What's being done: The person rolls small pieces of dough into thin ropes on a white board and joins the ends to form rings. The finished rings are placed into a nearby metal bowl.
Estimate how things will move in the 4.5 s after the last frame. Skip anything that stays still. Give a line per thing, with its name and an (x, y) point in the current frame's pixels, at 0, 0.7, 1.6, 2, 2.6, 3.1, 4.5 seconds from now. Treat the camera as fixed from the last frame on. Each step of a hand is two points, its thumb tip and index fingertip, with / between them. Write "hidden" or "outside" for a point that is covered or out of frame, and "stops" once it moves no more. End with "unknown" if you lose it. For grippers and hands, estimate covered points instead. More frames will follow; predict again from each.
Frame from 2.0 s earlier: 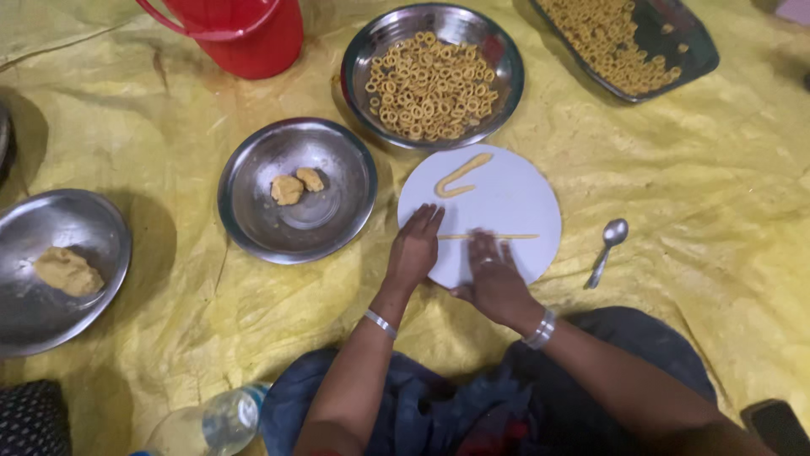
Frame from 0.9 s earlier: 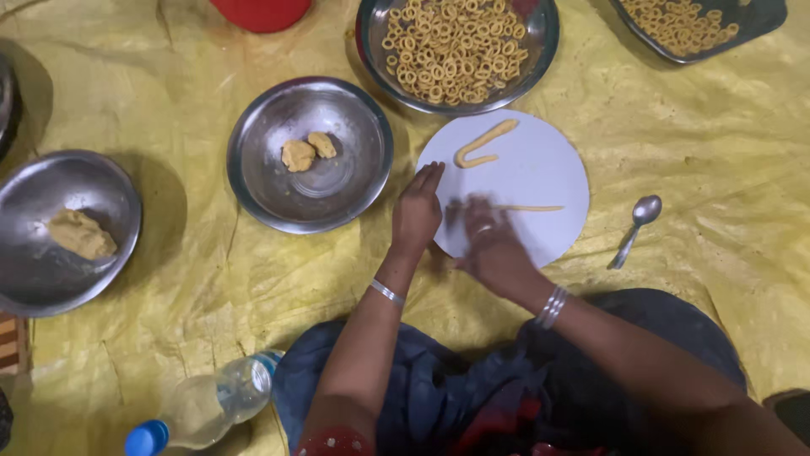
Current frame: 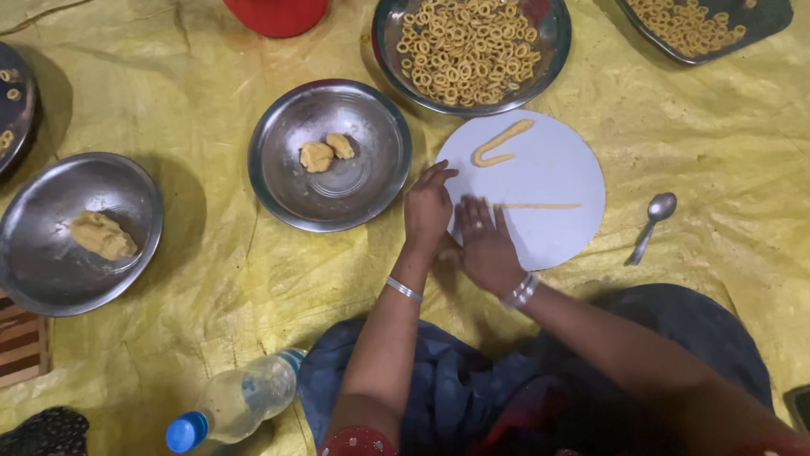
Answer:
thin dough rope: (516, 205) (516, 208) (516, 204) (516, 194) (510, 193) (508, 197) (509, 188)
right hand: (449, 253)/(465, 204) (460, 263)/(477, 207) (472, 257)/(492, 202) (480, 233)/(503, 187) (525, 239)/(549, 192) (517, 248)/(553, 197) (515, 223)/(534, 176)

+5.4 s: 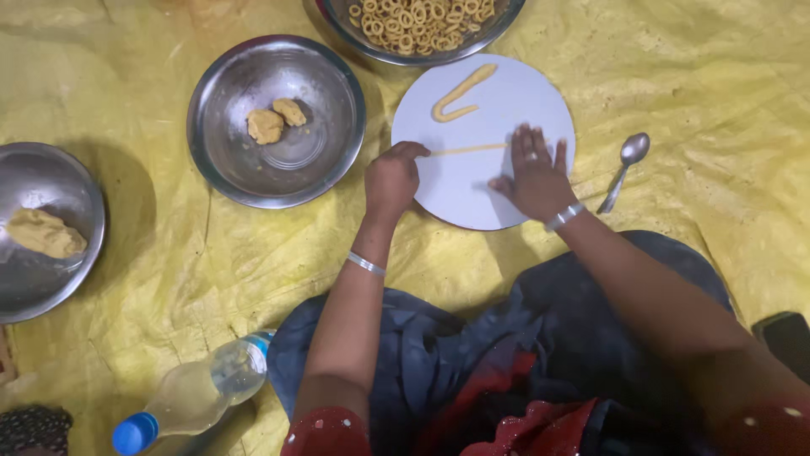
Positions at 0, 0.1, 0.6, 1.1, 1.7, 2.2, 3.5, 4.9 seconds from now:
thin dough rope: (483, 147) (481, 139) (481, 146) (482, 148) (496, 153) (475, 155) (487, 158) (476, 163)
left hand: (406, 161)/(425, 153) (407, 163)/(424, 155) (449, 168)/(430, 121) (467, 181)/(450, 142) (467, 198)/(461, 155) (497, 204)/(488, 192) (487, 147)/(482, 148) (477, 167)/(454, 145)
right hand: (491, 184)/(519, 132) (487, 169)/(517, 116) (489, 179)/(519, 123) (490, 176)/(513, 125) (528, 157)/(526, 134) (526, 176)/(519, 170) (499, 158)/(495, 144) (500, 173)/(506, 168)

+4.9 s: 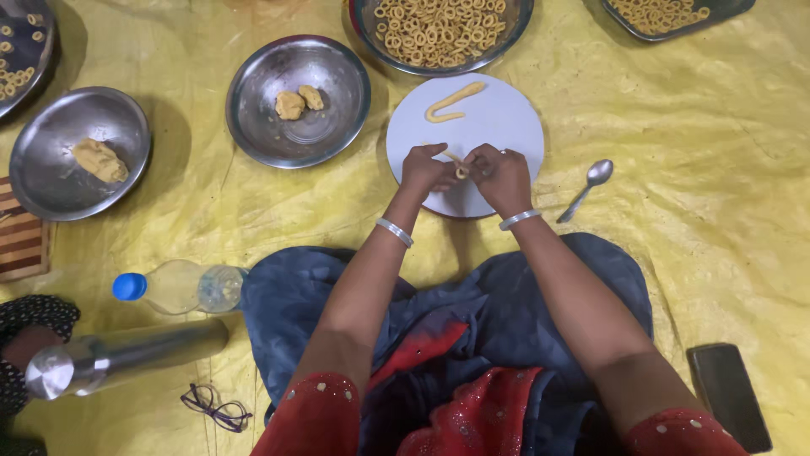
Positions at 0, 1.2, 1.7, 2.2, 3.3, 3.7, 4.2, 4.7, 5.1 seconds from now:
small dough ring: (462, 172) (456, 181) (449, 191) (439, 221) hidden hidden hidden hidden hidden
left hand: (457, 165)/(444, 147) (456, 179)/(445, 145) (450, 193)/(449, 179) (442, 217)/(447, 210) (456, 163)/(465, 167) (459, 153)/(454, 140) (457, 159)/(453, 139) (459, 164)/(450, 139) (462, 164)/(455, 142)
right hand: (467, 166)/(471, 161) (468, 171)/(463, 167) (486, 158)/(486, 152) (482, 162)/(483, 157) (475, 160)/(475, 148) (476, 163)/(474, 149) (465, 174)/(467, 166) (470, 170)/(471, 152) (473, 165)/(472, 151)

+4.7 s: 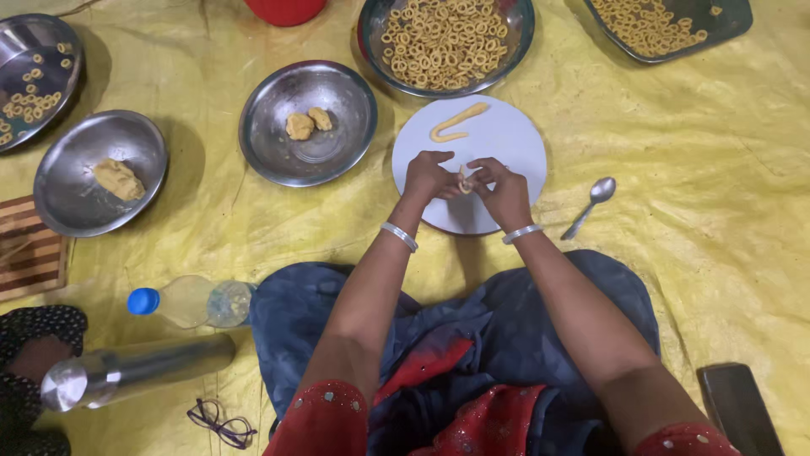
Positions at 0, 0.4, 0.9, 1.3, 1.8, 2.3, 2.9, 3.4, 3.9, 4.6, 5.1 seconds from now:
thin dough rope: (462, 176) (460, 174) (473, 186) (487, 177) (481, 185) (480, 182) (468, 174) stops
small dough ring: (464, 187) (466, 185) (463, 194) (461, 195) (439, 163) hidden hidden hidden hidden hidden hidden
left hand: (461, 178)/(452, 155) (464, 178)/(458, 157) (460, 189)/(452, 159) (460, 193)/(459, 175) (439, 159)/(433, 150) (459, 180)/(460, 189) (459, 167)/(462, 167) (465, 172)/(465, 173) (460, 178)/(449, 158) (465, 175)/(451, 146) (464, 173)/(455, 141)
right hand: (471, 184)/(472, 166) (474, 178)/(473, 165) (469, 189)/(466, 185) (489, 167)/(488, 161) (480, 175)/(481, 168) (480, 173)/(480, 164) (478, 169)/(478, 162) (470, 180)/(475, 164) (468, 180)/(473, 167) (472, 172)/(482, 157) (468, 176)/(477, 161)

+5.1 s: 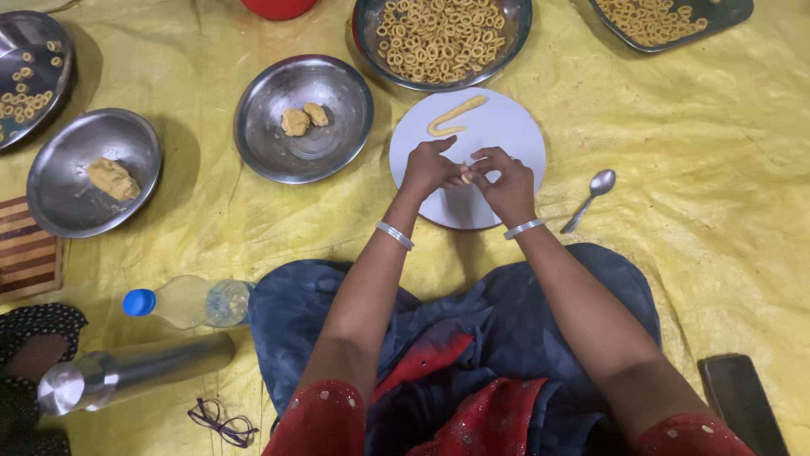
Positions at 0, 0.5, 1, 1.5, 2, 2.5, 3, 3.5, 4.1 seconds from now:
small dough ring: (467, 177) (467, 188) (462, 190) (450, 189) hidden hidden hidden hidden hidden
left hand: (463, 169)/(454, 138) (462, 182)/(452, 145) (458, 189)/(458, 154) (448, 182)/(453, 172) (452, 82)/(452, 66) (411, 177)/(421, 170) (413, 168)/(422, 161) (412, 158)/(419, 149) (411, 162)/(417, 150)
right hand: (468, 173)/(477, 158) (476, 180)/(466, 165) (483, 169)/(482, 163) (490, 168)/(487, 160) (490, 173)/(484, 164) (480, 176)/(482, 163) (450, 149)/(452, 131) (459, 156)/(455, 149) (444, 133)/(445, 125)

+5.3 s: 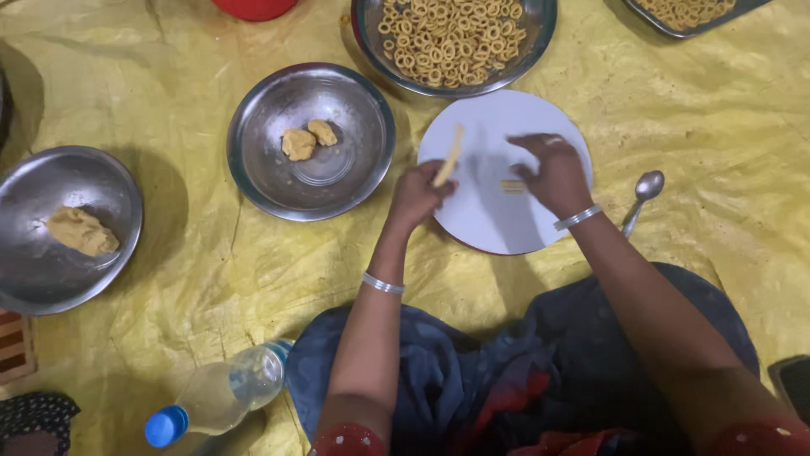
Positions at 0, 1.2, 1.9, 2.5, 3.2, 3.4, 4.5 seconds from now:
thick dough rope: (449, 158) (471, 121) stops
short dough piece: (513, 185) hidden hidden (517, 214) (523, 204) (505, 167) (515, 178)
left hand: (454, 186)/(452, 168) (458, 230)/(436, 171) (450, 240)/(439, 173) (449, 227)/(457, 184) (443, 198)/(456, 180) (433, 198)/(456, 179) (438, 198)/(454, 166)
right hand: (511, 173)/(507, 148) (478, 186)/(513, 138) (483, 236)/(496, 180) (475, 258)/(493, 203) (476, 247)/(488, 191) (475, 186)/(488, 137) (465, 201)/(473, 152)

